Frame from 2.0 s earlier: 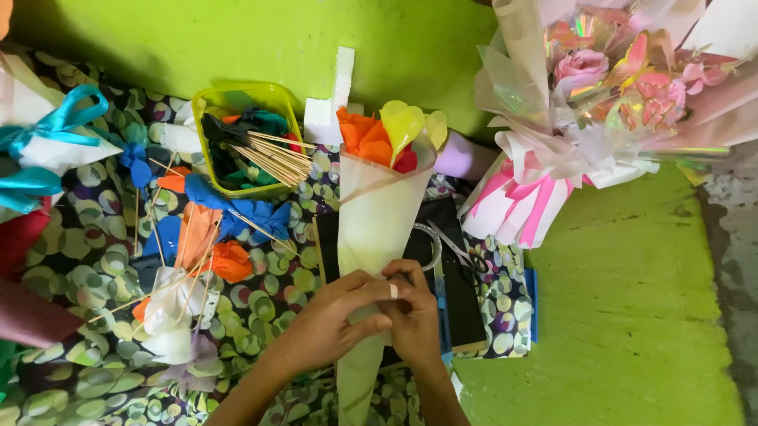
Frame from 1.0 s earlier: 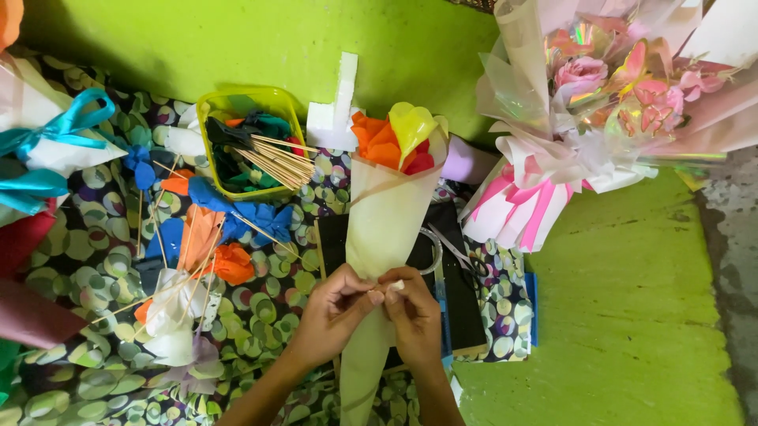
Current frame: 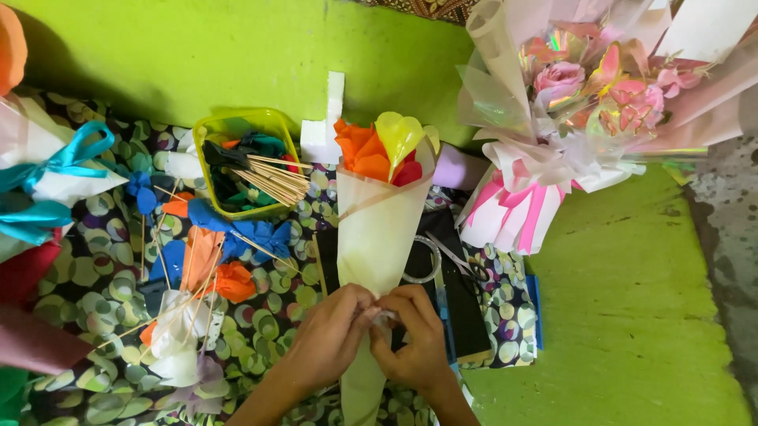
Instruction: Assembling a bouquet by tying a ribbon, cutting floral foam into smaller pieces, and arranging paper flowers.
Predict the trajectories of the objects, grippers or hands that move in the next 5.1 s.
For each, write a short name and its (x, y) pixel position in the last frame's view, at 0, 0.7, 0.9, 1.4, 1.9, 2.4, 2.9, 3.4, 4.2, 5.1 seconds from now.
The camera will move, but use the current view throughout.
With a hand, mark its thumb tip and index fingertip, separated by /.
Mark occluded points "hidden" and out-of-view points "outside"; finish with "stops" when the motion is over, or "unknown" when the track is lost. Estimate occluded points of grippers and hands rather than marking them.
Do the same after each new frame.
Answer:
white paper cone bouquet: (373, 248) (366, 251) (362, 252) (364, 255) (364, 240) (358, 255) stops
pale pink ribbon: (381, 316) (368, 293) (362, 287) (369, 278) (386, 268) (377, 270) (365, 274) (361, 276) (350, 273) (345, 276)
left hand: (374, 311)/(368, 314) (348, 288)/(357, 288) (324, 280)/(316, 295) (331, 274)/(325, 286) (389, 271)/(380, 251) (378, 245)/(376, 245) (352, 274)/(350, 258) (341, 279)/(347, 274) (321, 280)/(324, 250) (327, 282)/(322, 263)
right hand: (375, 321)/(375, 306) (401, 286)/(389, 280) (407, 281)/(398, 292) (417, 271)/(397, 281) (384, 277)/(385, 285) (387, 290)/(393, 289) (383, 278)/(380, 275) (383, 264)/(382, 274) (351, 285)/(361, 271) (348, 271)/(360, 273)

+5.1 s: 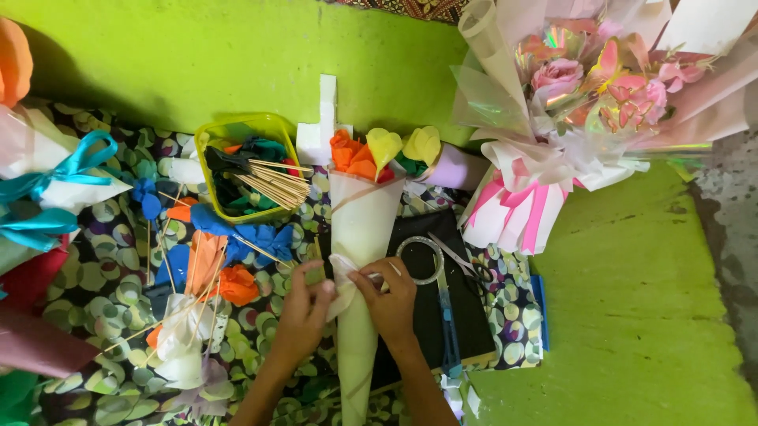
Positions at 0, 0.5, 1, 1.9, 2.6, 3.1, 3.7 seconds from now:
pale pink ribbon: (347, 277) (357, 273) (363, 278) (376, 280) (361, 277) stops
left hand: (329, 284)/(323, 265) (343, 261)/(337, 264) (349, 264)/(334, 253) (363, 259)/(353, 261) (320, 261)/(327, 259) (306, 270)/(313, 266) (298, 309)/(302, 300)
right hand: (349, 272)/(361, 274) (354, 276)/(373, 259) (371, 289)/(391, 272) (367, 297)/(376, 294) (383, 276)/(380, 296) (411, 300)/(414, 322) (405, 292)/(412, 273)

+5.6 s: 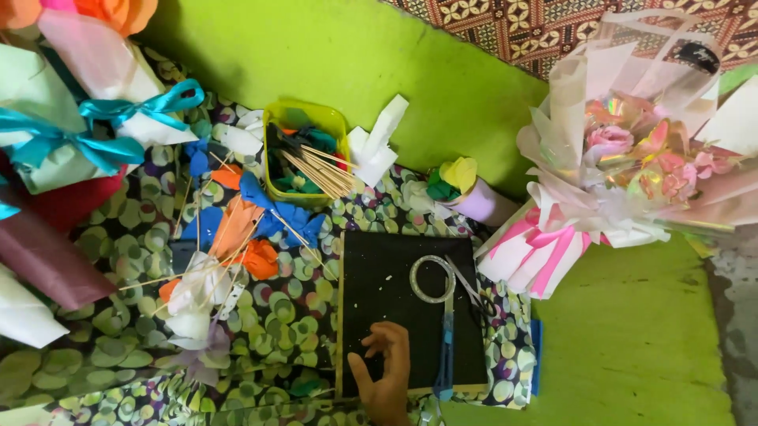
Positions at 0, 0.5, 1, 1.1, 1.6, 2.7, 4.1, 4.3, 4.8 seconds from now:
black wrapping sheet with gold edge: (410, 312) (410, 312) (410, 312) (410, 312) (410, 312) (403, 305) (388, 309) (393, 312) (391, 289)
clear tape roll: (432, 279) (432, 279) (432, 279) (432, 279) (432, 277) (456, 274) hidden hidden hidden
blue utility knife: (447, 351) (447, 351) (447, 351) (447, 351) (448, 311) hidden hidden hidden (474, 338)
black-handled scissors: (471, 293) (471, 293) (471, 293) (471, 293) (471, 293) (492, 283) hidden hidden hidden
right hand: (356, 344)/(369, 328) (371, 333)/(379, 326) (411, 311)/(417, 308) (403, 314)/(409, 310) (402, 312)/(419, 292) (453, 293)/(462, 286) (445, 257)/(444, 237) (439, 254)/(436, 233) (470, 231)/(475, 227)

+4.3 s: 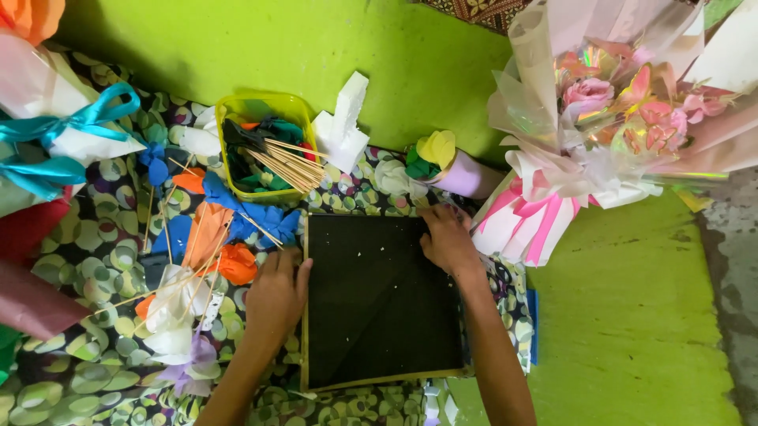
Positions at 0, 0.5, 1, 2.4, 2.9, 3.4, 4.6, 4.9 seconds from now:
black wrapping sheet with gold edge: (383, 299) (376, 277) (480, 178) (360, 252) (358, 247) stops
left hand: (310, 261)/(297, 255) (285, 263)/(279, 248) (281, 267)/(283, 257) unknown
right hand: (422, 237)/(417, 214) (449, 210)/(453, 206) (549, 264)/(559, 271) (365, 313)/(379, 306) (370, 305)/(384, 298) (370, 309)/(385, 295) (372, 306)/(387, 300) (374, 305)/(388, 301)

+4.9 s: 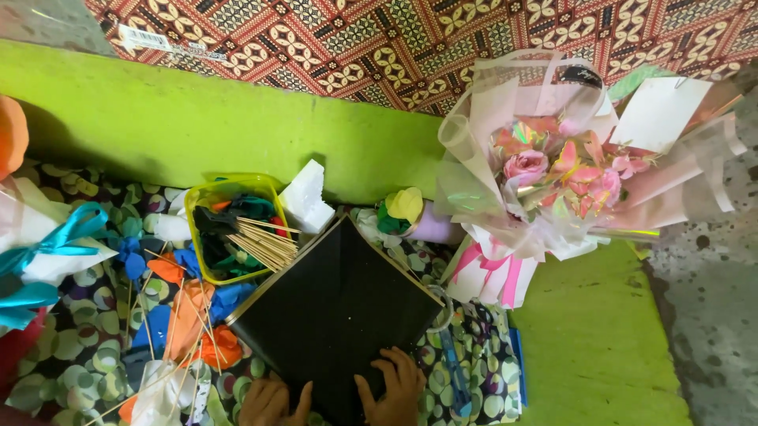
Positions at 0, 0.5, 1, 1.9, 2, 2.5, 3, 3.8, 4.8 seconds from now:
black wrapping sheet with gold edge: (335, 316) (336, 319) (334, 323) (340, 329) (338, 331) (330, 336) (328, 339) (315, 364) (346, 364)
white floral foam block: (306, 199) (306, 199) (306, 199) (306, 199) (306, 199) (306, 199) (306, 199) (314, 197) (362, 293)
left hand: (306, 378)/(290, 409) (286, 380)/(279, 376) (280, 391)/(288, 377) (302, 384)/(296, 375) (302, 385)/(296, 378) (302, 388)/(295, 381) (301, 388)/(295, 385) (302, 391)/(297, 396) (301, 394)/(289, 383)
right hand: (359, 371)/(373, 364) (382, 368)/(395, 359) (395, 364)/(415, 354) (408, 345)/(412, 349) (407, 322)/(410, 316) (419, 279)/(410, 277) (417, 280)/(412, 270) (285, 203)/(316, 162) (378, 298)/(404, 248)

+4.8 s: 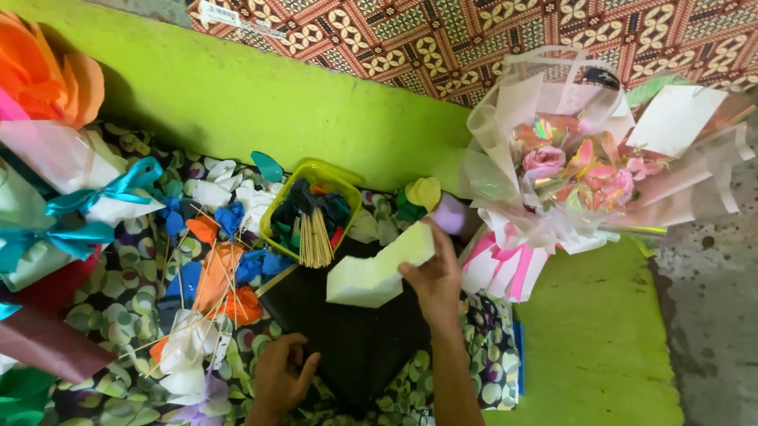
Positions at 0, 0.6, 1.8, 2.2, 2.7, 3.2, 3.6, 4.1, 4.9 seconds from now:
blue utility knife: hidden hidden (446, 353) (378, 351) (372, 348) (372, 348) (368, 341) (365, 339) (363, 346)
white floral foam block: (379, 270) (354, 318) (353, 314) (354, 313) (354, 311) (354, 315) (356, 314) (357, 308) (357, 300)
left hand: (317, 352)/(306, 342) (349, 335)/(342, 303) (347, 335)/(342, 299) (348, 334)/(343, 300) (348, 334)/(342, 300) (347, 335)/(342, 302) (346, 334)/(339, 301) (347, 329)/(338, 299) (350, 326)/(338, 298)
right hand: (400, 262)/(427, 221) (412, 300)/(419, 278) (439, 364)/(428, 356) (373, 367)/(374, 376) (364, 362)/(365, 373) (366, 362)/(367, 375) (362, 352)/(366, 365) (360, 347)/(363, 360) (361, 358)/(363, 370)

